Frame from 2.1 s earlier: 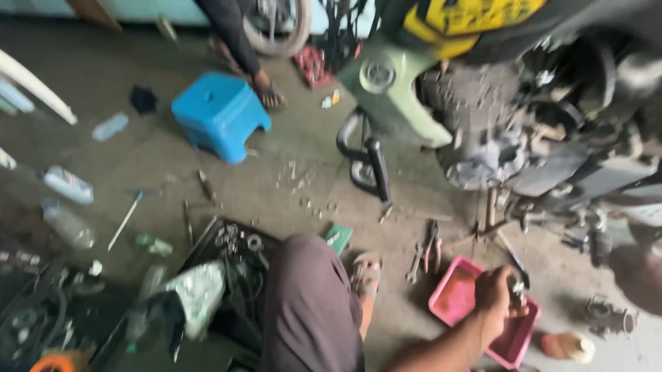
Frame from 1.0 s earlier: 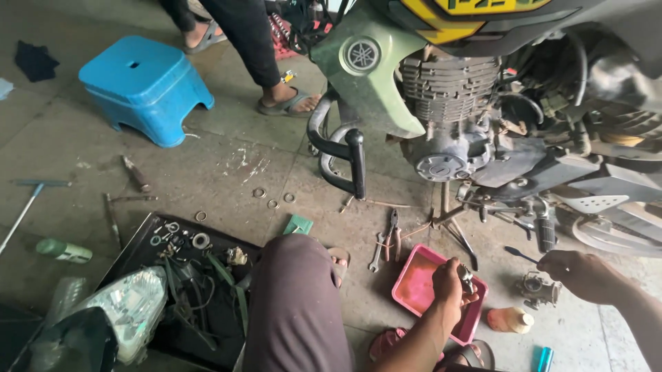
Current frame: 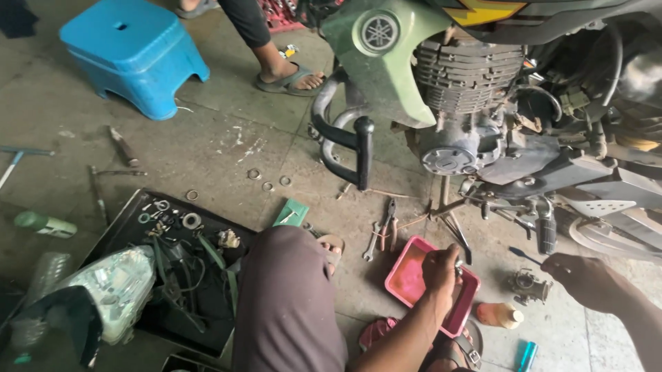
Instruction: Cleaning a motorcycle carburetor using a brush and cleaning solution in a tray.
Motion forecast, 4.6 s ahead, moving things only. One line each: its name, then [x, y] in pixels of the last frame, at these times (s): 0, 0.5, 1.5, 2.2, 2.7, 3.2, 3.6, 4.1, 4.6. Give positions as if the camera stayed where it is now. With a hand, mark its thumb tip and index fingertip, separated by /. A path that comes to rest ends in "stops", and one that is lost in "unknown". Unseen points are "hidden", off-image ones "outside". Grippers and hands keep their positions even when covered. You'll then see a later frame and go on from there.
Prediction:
silver metal carburetor float bowl: [458, 267] [461, 266] [465, 263] [467, 261] [468, 257] [469, 253] [474, 250] [480, 255] [452, 261]
blue toothbrush: [539, 263] [521, 253] [522, 264] [512, 261] [517, 260] [521, 252] [527, 244] [517, 246] [523, 269]
left hand: [455, 246]/[452, 255] [459, 246]/[457, 255] [456, 242]/[465, 256] [453, 239]/[467, 251] [452, 237]/[464, 246] [455, 233]/[468, 245] [459, 227]/[472, 239] [466, 233]/[474, 244] [440, 242]/[450, 252]
right hand: [550, 269]/[544, 268] [531, 255]/[527, 255] [531, 267]/[529, 267] [522, 263]/[518, 262] [532, 265]/[521, 263] [530, 257]/[528, 256] [535, 249]/[531, 249] [523, 251]/[521, 251] [530, 270]/[528, 273]

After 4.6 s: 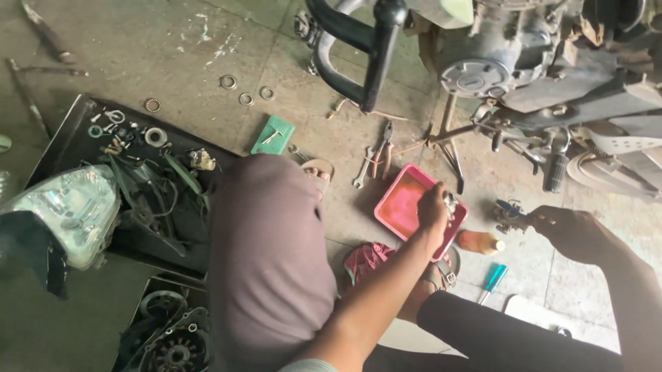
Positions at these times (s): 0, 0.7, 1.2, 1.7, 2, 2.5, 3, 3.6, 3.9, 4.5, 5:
silver metal carburetor float bowl: [450, 205] [450, 209] [451, 210] [404, 204] [395, 201] [395, 220] [425, 214] [445, 216] [442, 226] [419, 213] [442, 216]
blue toothbrush: [526, 217] [518, 214] [541, 206] [523, 210] [419, 243] [416, 210] [511, 205] [511, 208] [513, 226] [481, 217] [501, 221]
left hand: [440, 183]/[450, 194] [441, 186]/[451, 196] [442, 186]/[450, 197] [403, 184]/[400, 194] [393, 183]/[389, 189] [394, 203]/[394, 209] [426, 192]/[425, 204] [443, 193]/[442, 203] [441, 197]/[444, 208] [408, 192]/[423, 197] [434, 194]/[443, 198]
right hand: [536, 221]/[530, 221] [528, 216]/[522, 213] [560, 211]/[552, 208] [534, 220]/[526, 212] [424, 240]/[422, 237] [416, 212]/[416, 208] [515, 214]/[513, 208] [514, 225]/[514, 216] [507, 232]/[504, 219] [484, 225]/[483, 217] [503, 226]/[504, 226]

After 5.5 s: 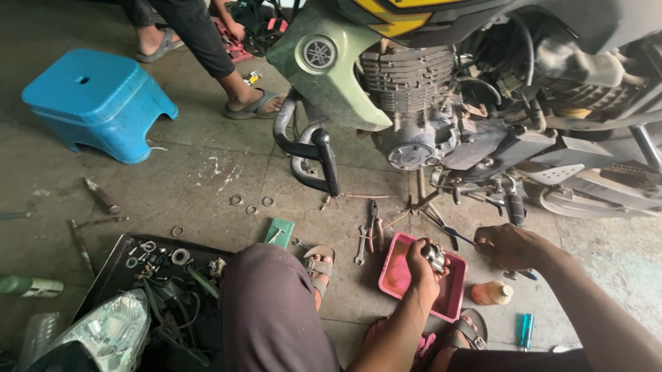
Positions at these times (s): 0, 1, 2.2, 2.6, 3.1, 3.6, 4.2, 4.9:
silver metal carburetor float bowl: [433, 257] [432, 253] [430, 255] [426, 254] [420, 258] [416, 277] [404, 276] [393, 292]
blue toothbrush: [476, 244] [479, 244] [473, 240] [475, 243] [487, 234] [476, 231] [490, 246] [422, 253]
left hand: [423, 241]/[430, 243] [416, 236]/[428, 244] [415, 237]/[426, 244] [410, 236]/[421, 243] [410, 242]/[416, 248] [408, 259]/[412, 266] [397, 261]/[402, 272] [388, 277]/[391, 277]
right hand: [479, 247]/[480, 246] [479, 246]/[482, 244] [479, 244]/[478, 243] [483, 248]/[480, 248] [493, 238]/[491, 239] [486, 235]/[477, 228] [497, 246]/[491, 247] [423, 258]/[422, 252]

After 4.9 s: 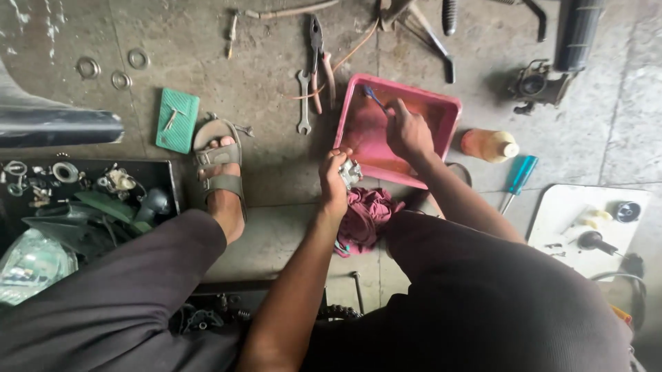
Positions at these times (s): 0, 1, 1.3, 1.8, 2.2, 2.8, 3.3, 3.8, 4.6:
silver metal carburetor float bowl: [350, 173] [372, 133] [385, 140] [376, 128] [378, 129] [372, 133] [357, 129] [354, 138] [361, 146]
blue toothbrush: [388, 112] [401, 178] [407, 177] [407, 176] [410, 153] [407, 155] [399, 188] [388, 157] [403, 150]
left hand: [341, 154]/[347, 152] [347, 119]/[377, 129] [361, 120]/[393, 126] [341, 113]/[382, 115] [352, 109]/[376, 114] [351, 121]/[367, 119] [336, 114]/[337, 102] [343, 119]/[354, 117] [349, 127]/[361, 129]
right hand: [389, 120]/[388, 109] [413, 194]/[408, 180] [418, 187]/[423, 184] [420, 189]/[416, 179] [417, 181]/[416, 170] [417, 178]/[416, 163] [403, 199]/[392, 188] [389, 160]/[388, 153] [411, 155]/[415, 154]

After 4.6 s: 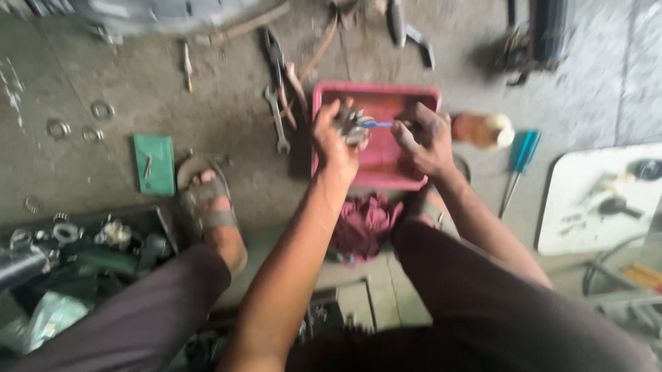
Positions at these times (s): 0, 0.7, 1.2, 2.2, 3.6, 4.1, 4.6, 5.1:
silver metal carburetor float bowl: [352, 125] [352, 118] [342, 124] [348, 123] [361, 140] [355, 140] [342, 130] [352, 133]
blue toothbrush: [394, 124] [393, 116] [367, 145] [392, 124] [406, 121] [394, 119] [378, 114] [384, 133]
left hand: [336, 106]/[350, 107] [334, 104]/[345, 105] [318, 100]/[338, 98] [329, 101]/[349, 96] [320, 113]/[372, 111] [323, 113]/[354, 94] [325, 106]/[337, 104] [337, 104]/[350, 115]
right hand: [404, 128]/[408, 127] [399, 124]/[403, 126] [370, 141]/[383, 142] [391, 131]/[401, 126] [405, 125]/[408, 119] [400, 128]/[402, 125] [390, 117]/[389, 113] [394, 134]/[406, 130]

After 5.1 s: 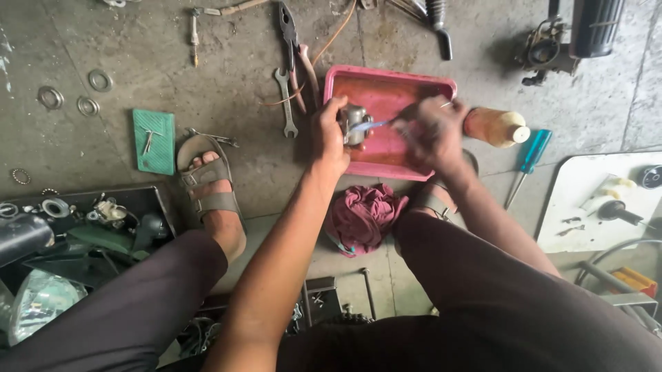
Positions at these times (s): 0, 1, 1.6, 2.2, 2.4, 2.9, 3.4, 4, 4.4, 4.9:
silver metal carburetor float bowl: [355, 124] [350, 119] [348, 110] [361, 122] [350, 121] [366, 113] [382, 161] [368, 94] [367, 93] [368, 87]
blue toothbrush: [389, 123] [401, 113] [431, 116] [402, 120] [393, 137] [377, 131] stops
plastic squeeze bottle of orange cleaning fluid: [495, 126] [495, 126] [495, 126] [495, 126] [495, 126] [495, 126] [532, 108] [428, 116] [384, 121] [386, 113]
left hand: [340, 94]/[352, 106] [337, 87]/[351, 99] [333, 82]/[352, 89] [338, 86]/[356, 103] [331, 88]/[349, 97] [361, 93]/[372, 105] [388, 140]/[392, 154] [349, 86]/[369, 88] [343, 77]/[371, 86] [350, 76]/[372, 83]
right hand: [397, 126]/[410, 122] [416, 114]/[417, 111] [434, 126]/[438, 121] [406, 128]/[413, 125] [402, 146]/[409, 146] [497, 142]/[553, 123] [484, 120]/[532, 100] [433, 128]/[446, 75] [418, 120]/[427, 80] [441, 97]/[427, 85]

